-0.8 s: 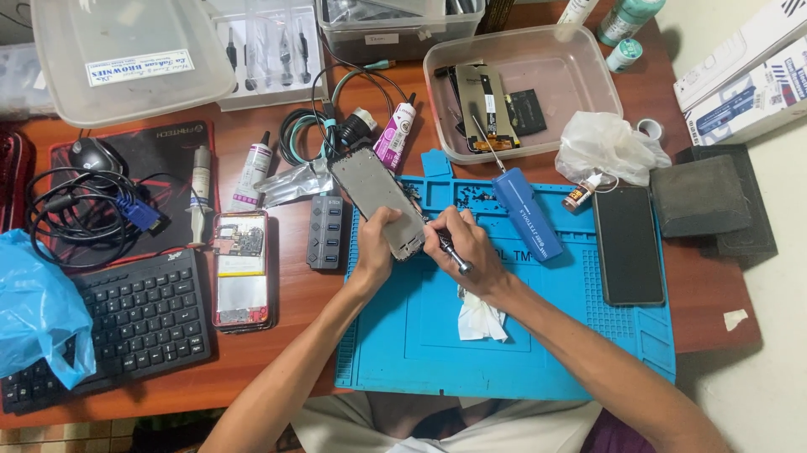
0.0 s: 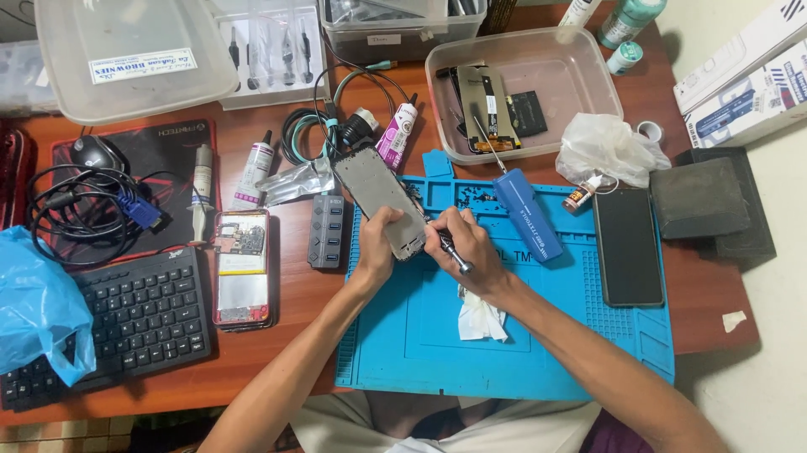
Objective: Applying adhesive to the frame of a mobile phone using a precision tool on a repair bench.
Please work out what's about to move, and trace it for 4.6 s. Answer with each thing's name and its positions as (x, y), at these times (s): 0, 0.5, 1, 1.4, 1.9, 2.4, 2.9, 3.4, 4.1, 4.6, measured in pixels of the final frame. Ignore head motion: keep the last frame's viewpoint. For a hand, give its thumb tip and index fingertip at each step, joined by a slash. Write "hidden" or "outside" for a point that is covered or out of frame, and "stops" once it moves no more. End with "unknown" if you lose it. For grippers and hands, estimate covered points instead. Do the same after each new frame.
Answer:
grey phone frame: (381, 201) (382, 200) (388, 201) (405, 202) (402, 203) (399, 201) (403, 201) (411, 204) (396, 201) (394, 203)
metal precision screwdriver: (448, 249) (445, 249) (464, 223) (458, 227) (453, 228) (464, 222) (462, 225) (451, 231) (459, 229) (461, 226)
left hand: (406, 209)/(401, 200) (409, 215)/(403, 204) (411, 213)/(405, 194) (401, 196)/(428, 175) (385, 186)/(421, 167) (353, 180)/(421, 167) (377, 188)/(422, 173) (392, 194)/(434, 178) (370, 185)/(413, 167) (361, 185)/(409, 164)
right hand: (426, 231)/(436, 234) (418, 236)/(429, 235) (439, 201)/(436, 205) (431, 212)/(431, 213) (436, 215)/(437, 222) (444, 204)/(450, 210) (432, 210)/(433, 217) (435, 216)/(436, 220) (441, 215)/(443, 224) (439, 202)/(448, 216)

